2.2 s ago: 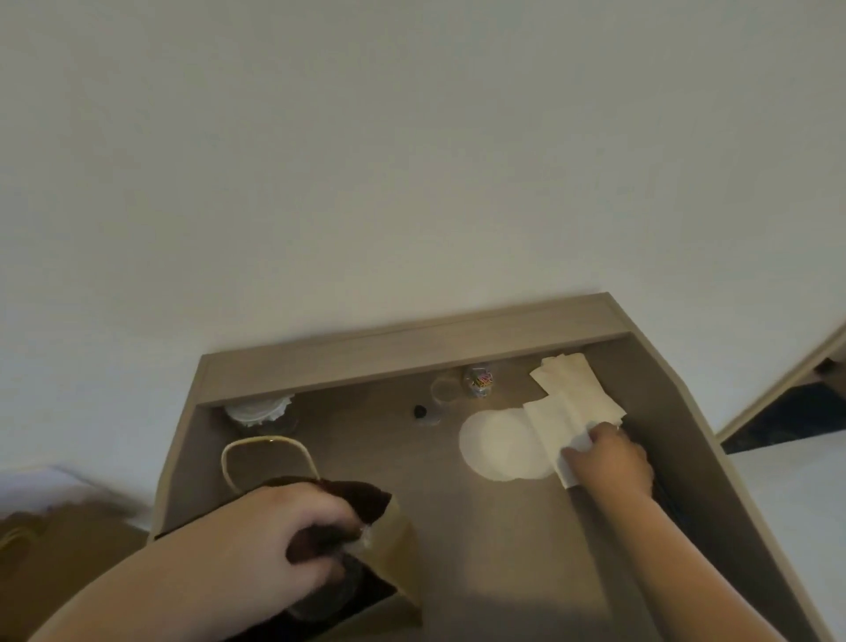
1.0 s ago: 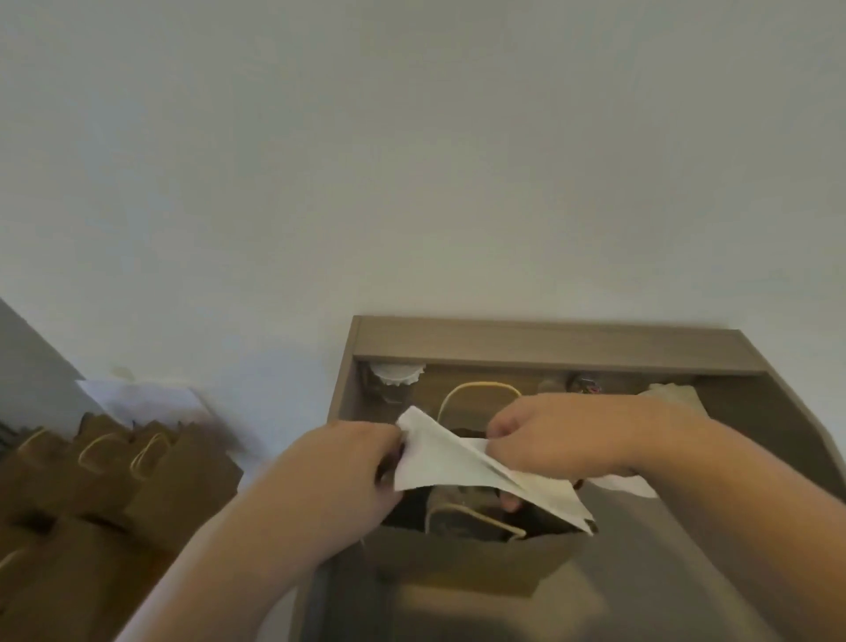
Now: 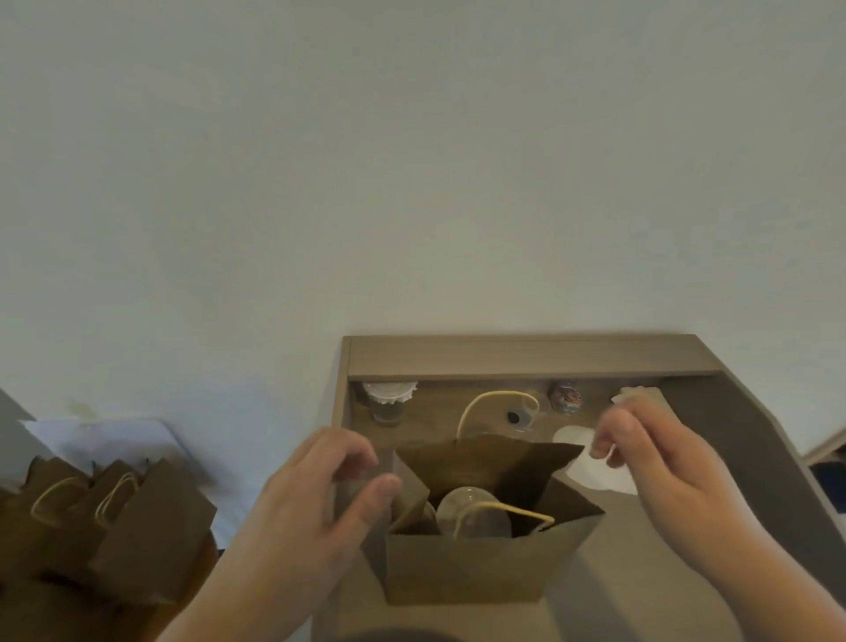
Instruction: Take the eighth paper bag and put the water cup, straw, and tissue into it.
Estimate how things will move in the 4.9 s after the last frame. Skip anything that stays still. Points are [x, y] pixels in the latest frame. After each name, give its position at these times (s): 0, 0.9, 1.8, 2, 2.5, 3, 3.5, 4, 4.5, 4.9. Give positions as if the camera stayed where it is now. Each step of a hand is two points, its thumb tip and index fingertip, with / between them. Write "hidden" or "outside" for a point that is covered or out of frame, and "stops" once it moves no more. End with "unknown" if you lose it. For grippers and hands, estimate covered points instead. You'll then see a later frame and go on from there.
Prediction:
brown paper bag with handles: [476, 536] [476, 541] [500, 529] [510, 510] [514, 504] [502, 522] [519, 511] [513, 534] stops
small blue paper clip: hidden hidden hidden hidden hidden hidden hidden [584, 430] [547, 412] [540, 410]
left hand: [394, 488]/[383, 470] [434, 522]/[427, 498] [497, 504]/[499, 489] [515, 499]/[493, 476] [507, 471]/[482, 477] [474, 515]/[451, 506] [504, 496]/[485, 485] [514, 403]/[509, 388] [536, 372]/[546, 443] [523, 402]/[532, 444]
right hand: [626, 415]/[594, 443] [548, 506]/[569, 464] [553, 474]/[538, 472] [579, 434]/[568, 439] [564, 391]/[574, 411] [582, 402]/[584, 412] [598, 399]/[599, 402] [584, 433]/[579, 432] [561, 403]/[552, 398] [547, 419]/[542, 411]

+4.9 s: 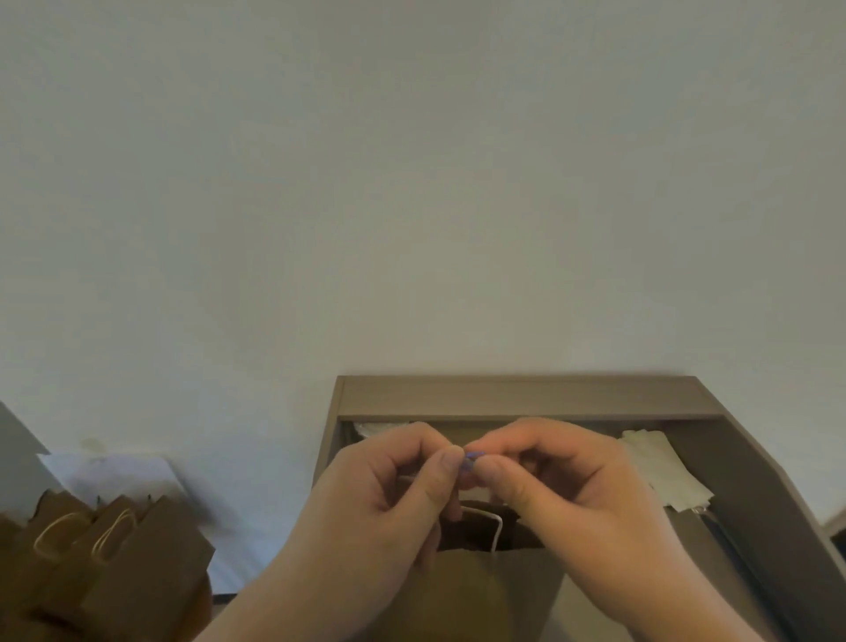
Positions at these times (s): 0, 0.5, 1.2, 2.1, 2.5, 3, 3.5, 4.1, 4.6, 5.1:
brown paper bag with handles: [482, 589] [482, 589] [466, 591] [462, 596] [460, 600] [457, 604] [457, 605] [453, 600] [465, 592] [476, 606]
small blue paper clip: [469, 457] [520, 427] hidden hidden hidden hidden hidden hidden hidden hidden
left hand: [453, 448]/[463, 490] [431, 568]/[402, 433] [461, 522]/[451, 534] [457, 515]/[448, 515] [458, 516]/[449, 516] [453, 519]/[454, 518] [433, 523]/[438, 518] [421, 534]/[420, 526] [412, 529]/[419, 524] [438, 583]/[447, 563]
right hand: [476, 465]/[469, 458] [528, 416]/[528, 424] [453, 510]/[464, 515] [453, 509]/[467, 511] [456, 511]/[468, 516] [456, 516]/[468, 521] [451, 528]/[454, 526] [438, 537]/[451, 534] [495, 562]/[492, 544] [550, 541]/[536, 522]

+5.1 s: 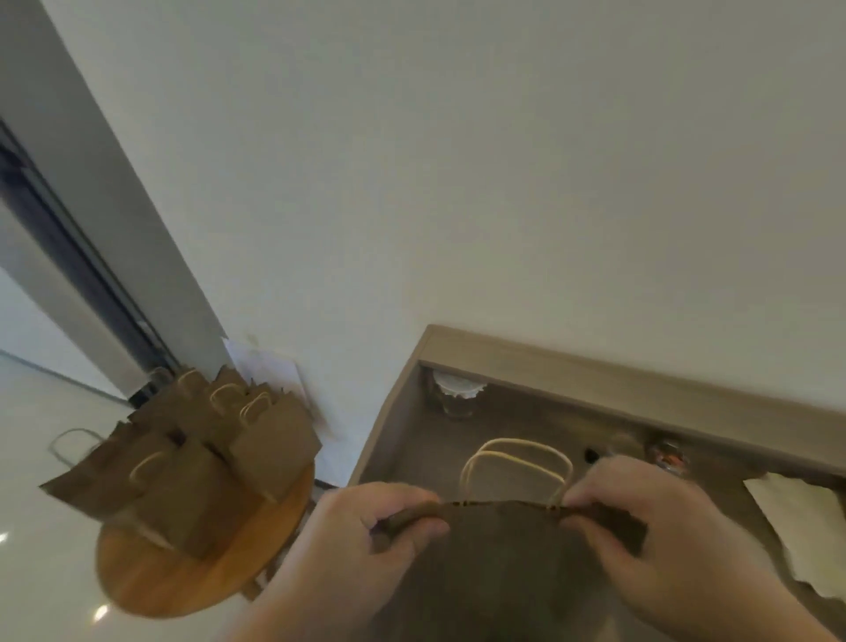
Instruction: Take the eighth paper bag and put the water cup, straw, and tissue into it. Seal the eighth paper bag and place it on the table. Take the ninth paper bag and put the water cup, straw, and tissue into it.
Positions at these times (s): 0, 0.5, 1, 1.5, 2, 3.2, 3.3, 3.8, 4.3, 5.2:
brown paper bag with handles: [502, 576] [392, 634] outside [224, 604] [256, 549] [257, 506] [231, 519] stops
left hand: [441, 527]/[452, 512] outside outside [4, 623]/[13, 627] [155, 514]/[153, 516] [92, 493]/[117, 457] [103, 551]/[142, 504] outside outside outside
right hand: [574, 539]/[559, 511] outside outside [85, 552]/[80, 565] [180, 476]/[172, 481] [113, 511]/[160, 483] [109, 573]/[170, 548] outside outside outside

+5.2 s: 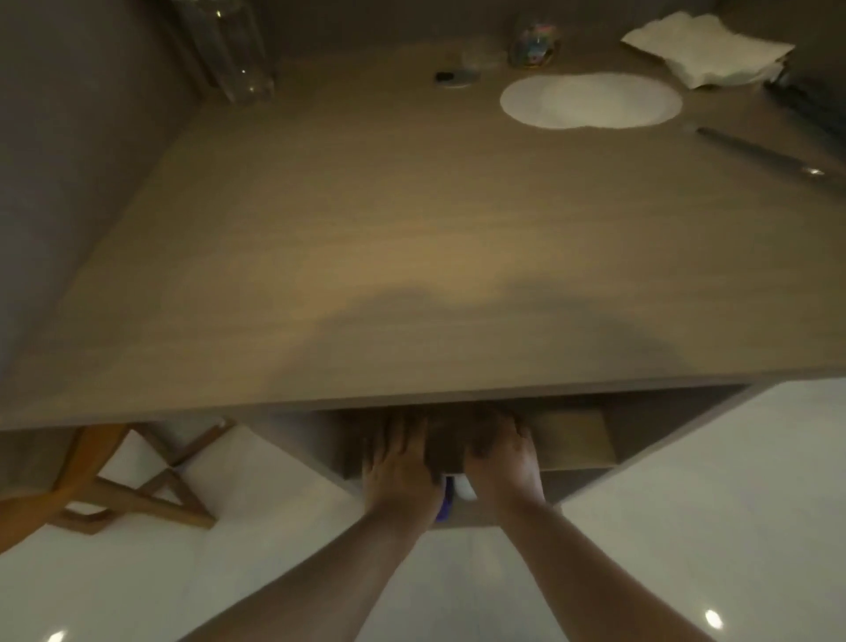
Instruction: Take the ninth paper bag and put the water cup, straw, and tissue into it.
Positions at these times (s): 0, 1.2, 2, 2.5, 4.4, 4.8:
brown paper bag with handles: [456, 437] outside hidden hidden hidden hidden
left hand: [434, 464]/[421, 414] outside unknown
right hand: [476, 448]/[482, 419] outside unknown

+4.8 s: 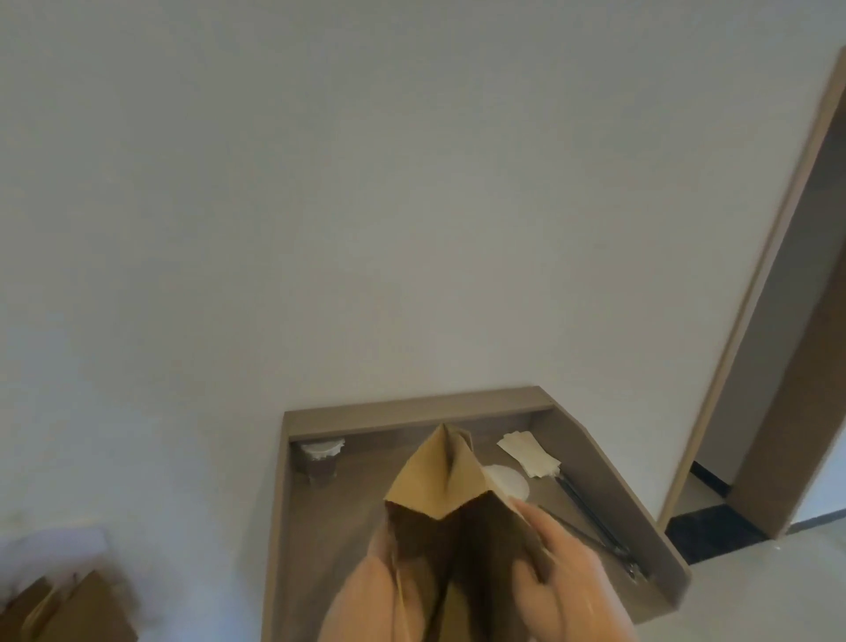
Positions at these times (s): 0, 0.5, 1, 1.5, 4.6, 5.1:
brown paper bag with handles: [456, 536] [453, 558] [424, 533] [378, 533] hidden [359, 512]
clear plastic cup with lid: [321, 459] [321, 459] [321, 459] [321, 459] hidden [388, 379]
right hand: [498, 546]/[501, 491] [522, 498]/[517, 502] [415, 483]/[419, 488] [384, 477]/[372, 482] unknown

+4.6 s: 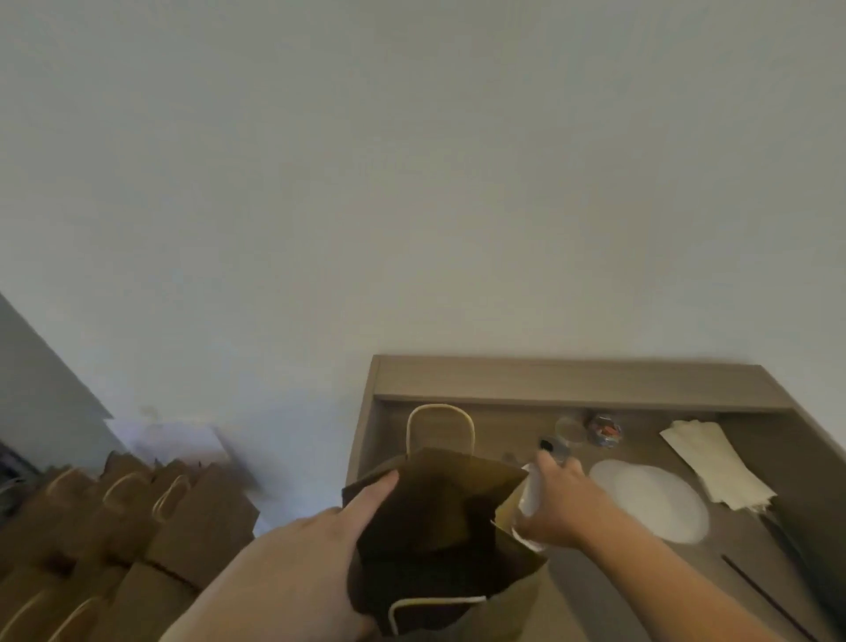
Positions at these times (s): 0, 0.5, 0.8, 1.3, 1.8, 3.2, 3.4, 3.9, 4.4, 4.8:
brown paper bag with handles: hidden [465, 540] [465, 572] [488, 511] [478, 556] hidden [348, 502] stops
clear plastic cup with lid: hidden [516, 420] [383, 495] hidden hidden hidden [443, 552] [443, 552] hidden hidden
black wrapped straw: [769, 598] [769, 598] hidden hidden hidden outside outside [402, 482] hidden hidden
white tissue: [718, 465] [718, 465] [718, 465] [718, 465] [718, 465] [718, 465] [718, 465] [718, 465] [718, 465] [701, 440]

